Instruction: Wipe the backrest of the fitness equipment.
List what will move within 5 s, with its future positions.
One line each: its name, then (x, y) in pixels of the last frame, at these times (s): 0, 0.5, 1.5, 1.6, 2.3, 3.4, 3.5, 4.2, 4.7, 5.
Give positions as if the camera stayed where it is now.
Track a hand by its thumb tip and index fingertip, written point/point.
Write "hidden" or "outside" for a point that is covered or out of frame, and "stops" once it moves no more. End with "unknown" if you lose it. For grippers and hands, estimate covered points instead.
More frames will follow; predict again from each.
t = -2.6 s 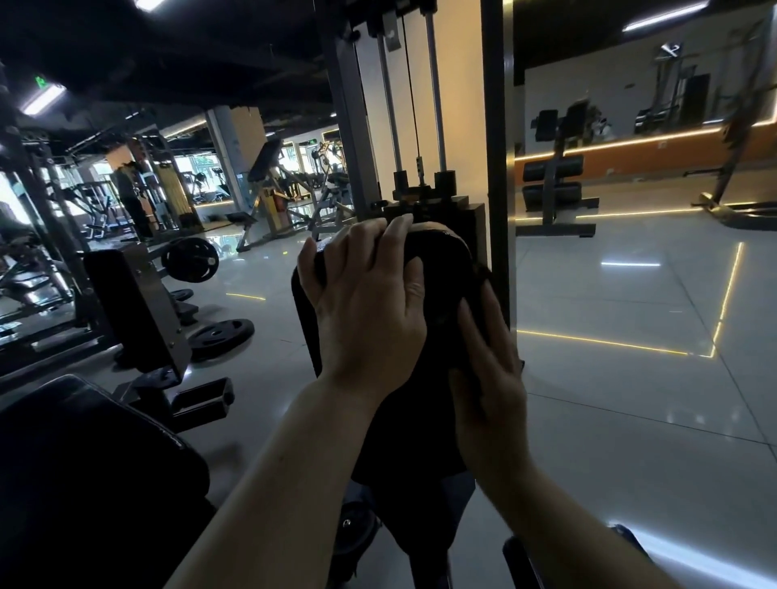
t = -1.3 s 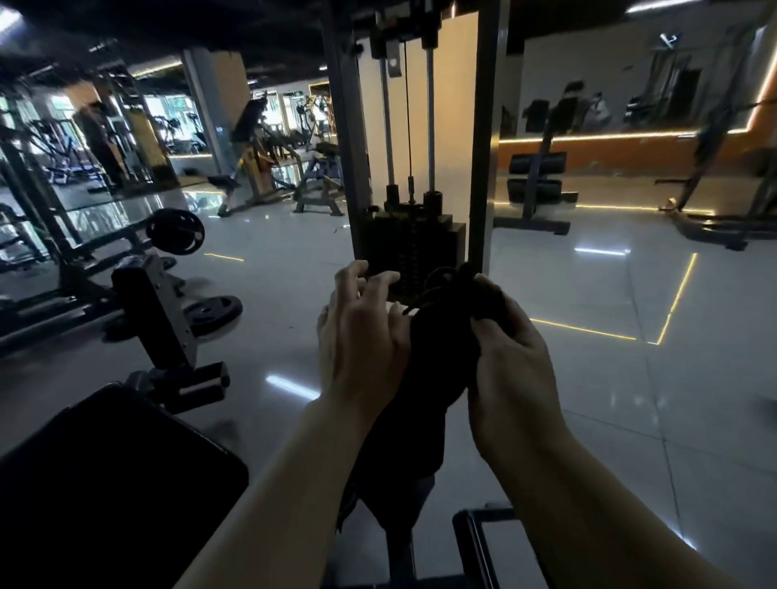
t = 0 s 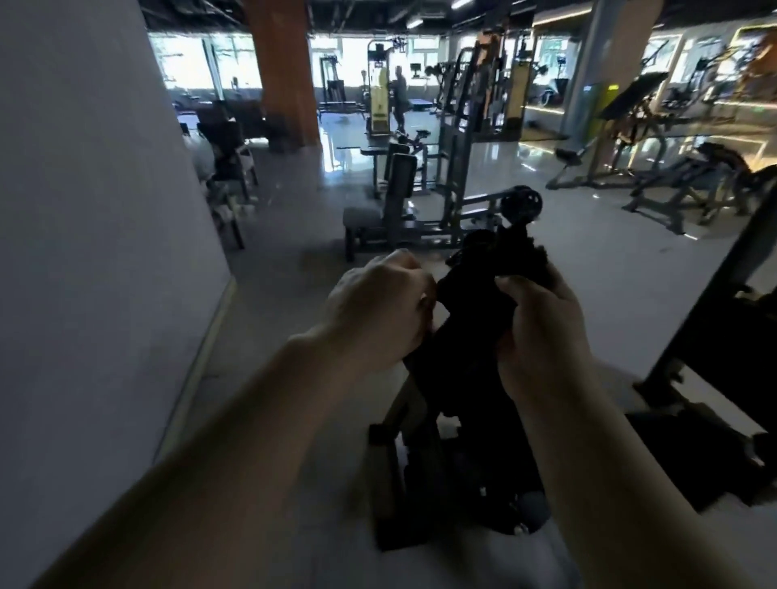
dark cleaning cloth: (480, 310) (258, 265) (334, 178) (348, 171) (456, 164) (522, 228) (519, 251) (526, 272) (515, 305) (534, 271)
left hand: (431, 298)/(431, 303) (202, 260)/(213, 267) (317, 167)/(322, 176) (336, 162)/(340, 168) (457, 157)/(463, 160) (526, 226)/(530, 231) (526, 243)/(530, 248) (528, 265)/(541, 265) (528, 274)/(539, 263) (529, 273)/(541, 263)
right hand: (490, 278)/(494, 237) (268, 245)/(266, 222) (335, 180)/(334, 165) (349, 175)/(349, 161) (461, 160)/(467, 149) (520, 226)/(538, 219) (517, 249)/(536, 241) (524, 274)/(531, 266) (519, 302)/(524, 300) (529, 273)/(537, 271)

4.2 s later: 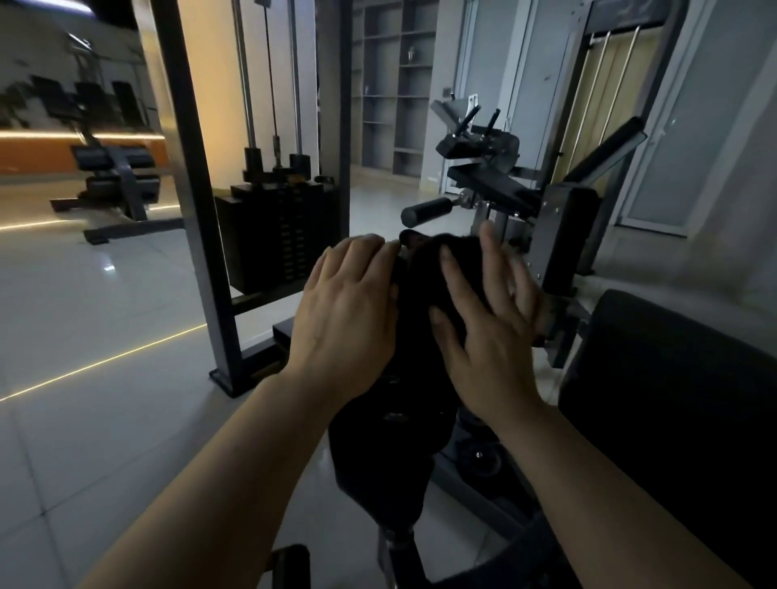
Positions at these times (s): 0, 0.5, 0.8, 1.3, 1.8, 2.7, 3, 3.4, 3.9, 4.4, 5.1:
dark cleaning cloth: (447, 282) (457, 397) (453, 250) (467, 348) (461, 385) (457, 247) (452, 400) (459, 252) (467, 344) (454, 378) (455, 395)
left hand: (396, 274)/(391, 241) (409, 301)/(395, 238) (409, 296)/(394, 236) (410, 295)/(393, 236) (408, 305)/(393, 240) (406, 303)/(389, 240) (404, 304)/(388, 243) (408, 304)/(389, 243) (407, 303)/(392, 242) (400, 305)/(385, 242) (406, 303)/(385, 242)
right hand: (436, 301)/(449, 244) (405, 407)/(433, 368) (450, 272)/(476, 230) (440, 363)/(472, 322) (430, 405)/(458, 366) (457, 277)/(484, 227) (418, 419)/(438, 380) (451, 282)/(478, 234) (448, 358)/(476, 312) (417, 395)/(448, 356) (420, 415)/(447, 373)

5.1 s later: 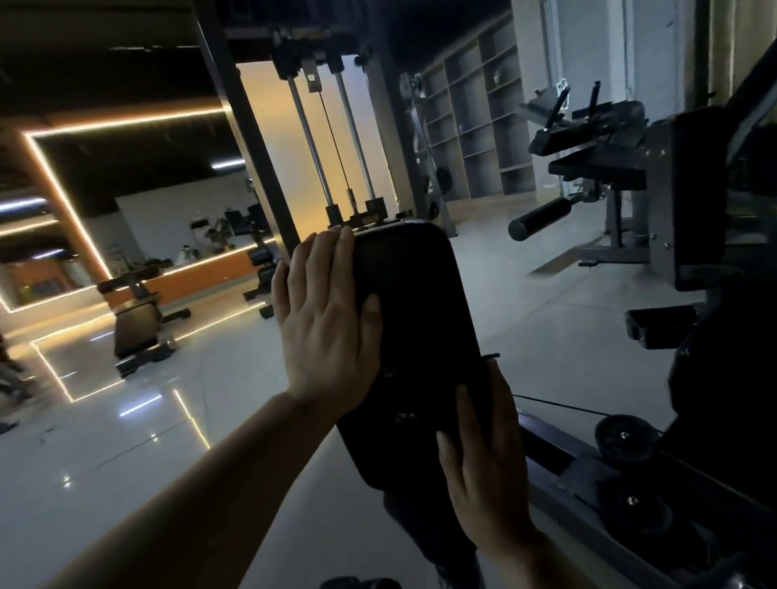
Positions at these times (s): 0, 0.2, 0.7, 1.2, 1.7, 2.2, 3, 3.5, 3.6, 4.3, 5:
dark cleaning cloth: (477, 395) (466, 317) (450, 287) (446, 342) (416, 331) (371, 295) (315, 250) (343, 278) (332, 243) (329, 251) (345, 255)
left hand: (368, 286)/(341, 229) (372, 281)/(342, 230) (366, 285)/(346, 229) (348, 307)/(321, 244) (348, 314)/(320, 250) (303, 338)/(297, 282) (369, 266)/(334, 213) (405, 297)/(369, 241) (398, 261)/(364, 205) (390, 269)/(349, 212) (401, 262)/(370, 208)
right hand: (437, 422)/(457, 367) (437, 332)/(465, 279) (426, 303)/(450, 253) (409, 381)/(416, 323) (373, 365)/(382, 307) (349, 348)/(365, 281) (405, 265)/(407, 216) (430, 270)/(437, 205) (430, 270)/(441, 208) (431, 284)/(447, 222) (429, 287)/(449, 228)

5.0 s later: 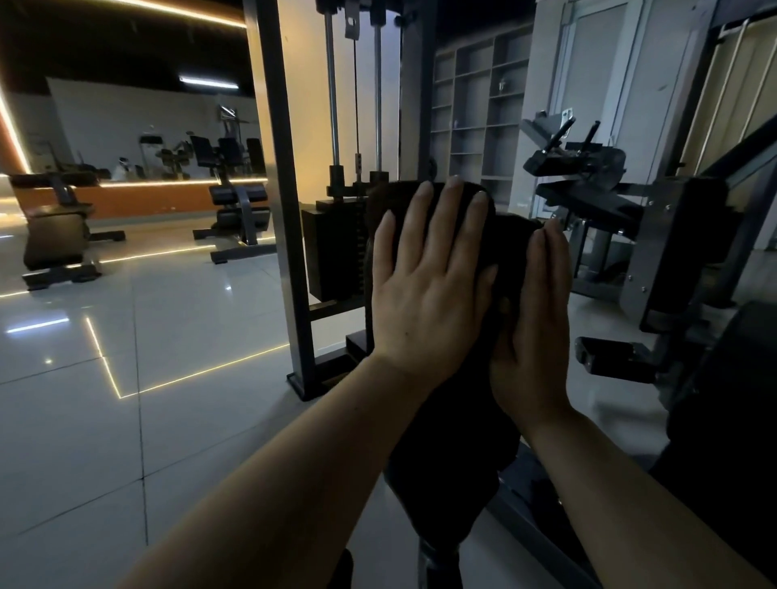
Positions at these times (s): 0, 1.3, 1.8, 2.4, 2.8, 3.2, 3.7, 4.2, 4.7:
dark cleaning cloth: (425, 231) (382, 246) (373, 340) (374, 419) (376, 256) (370, 353) (374, 253) (373, 422) (368, 256)
left hand: (486, 253)/(466, 190) (435, 272)/(377, 221) (431, 354)/(359, 302) (427, 430)/(364, 377) (416, 256)/(356, 215) (436, 374)/(356, 315) (397, 249)/(352, 208) (384, 418)/(372, 393) (377, 256)/(357, 223)
right hand: (505, 285)/(540, 231) (508, 289)/(538, 232) (511, 289)/(540, 231) (511, 289)/(541, 236) (507, 287)/(540, 231) (507, 291)/(534, 230) (481, 289)/(540, 225) stops

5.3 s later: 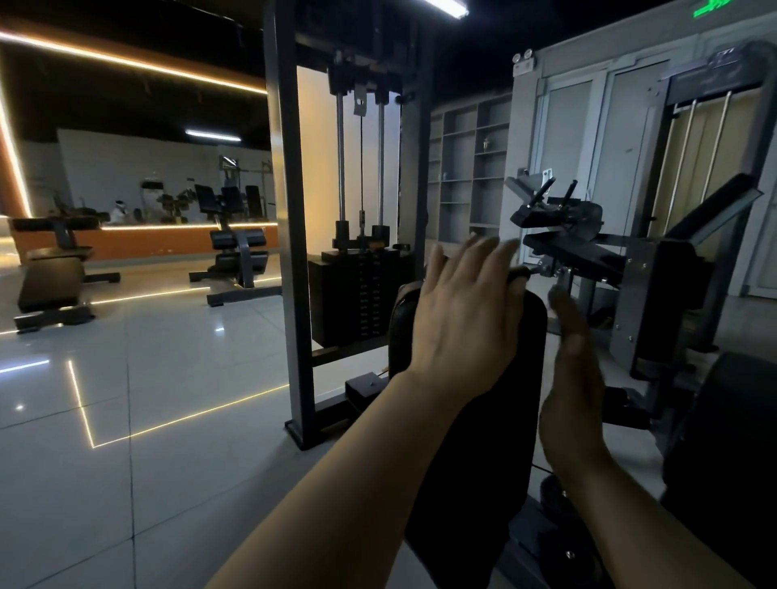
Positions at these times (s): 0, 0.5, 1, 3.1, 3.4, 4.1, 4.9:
dark cleaning cloth: (486, 282) (501, 291) (536, 378) hidden hidden (381, 471) (393, 357)
left hand: (516, 271)/(509, 240) (450, 312)/(429, 264) (471, 319)/(445, 268) (454, 369)/(435, 310) unknown
right hand: (579, 329)/(550, 289) (488, 276)/(486, 267) (519, 388)/(553, 346) unknown

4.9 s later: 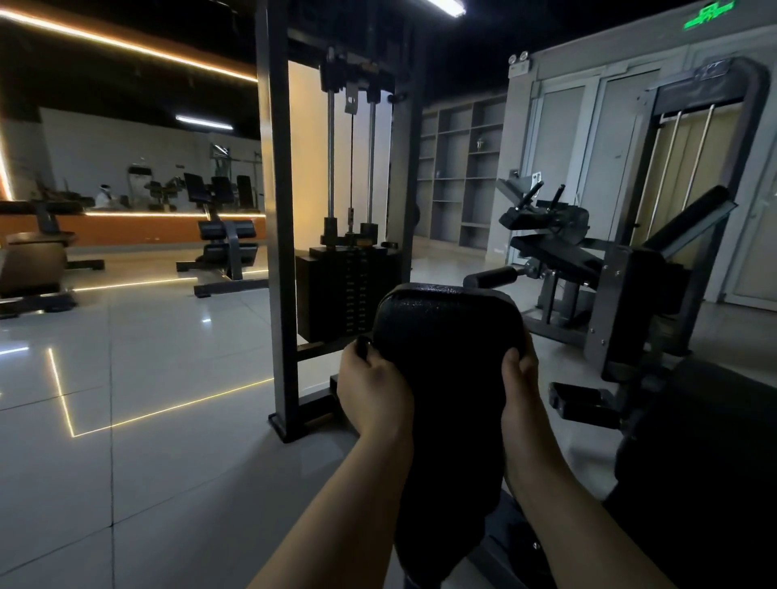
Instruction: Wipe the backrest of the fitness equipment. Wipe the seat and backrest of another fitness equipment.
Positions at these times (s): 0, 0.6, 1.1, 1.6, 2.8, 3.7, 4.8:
dark cleaning cloth: (368, 355) (394, 256) (438, 188) outside hidden hidden outside
left hand: (362, 345)/(379, 340) (387, 220)/(396, 210) (410, 138)/(414, 124) outside unknown
right hand: (509, 341)/(514, 316) (522, 279)/(531, 256) (495, 115)/(493, 100) outside unknown

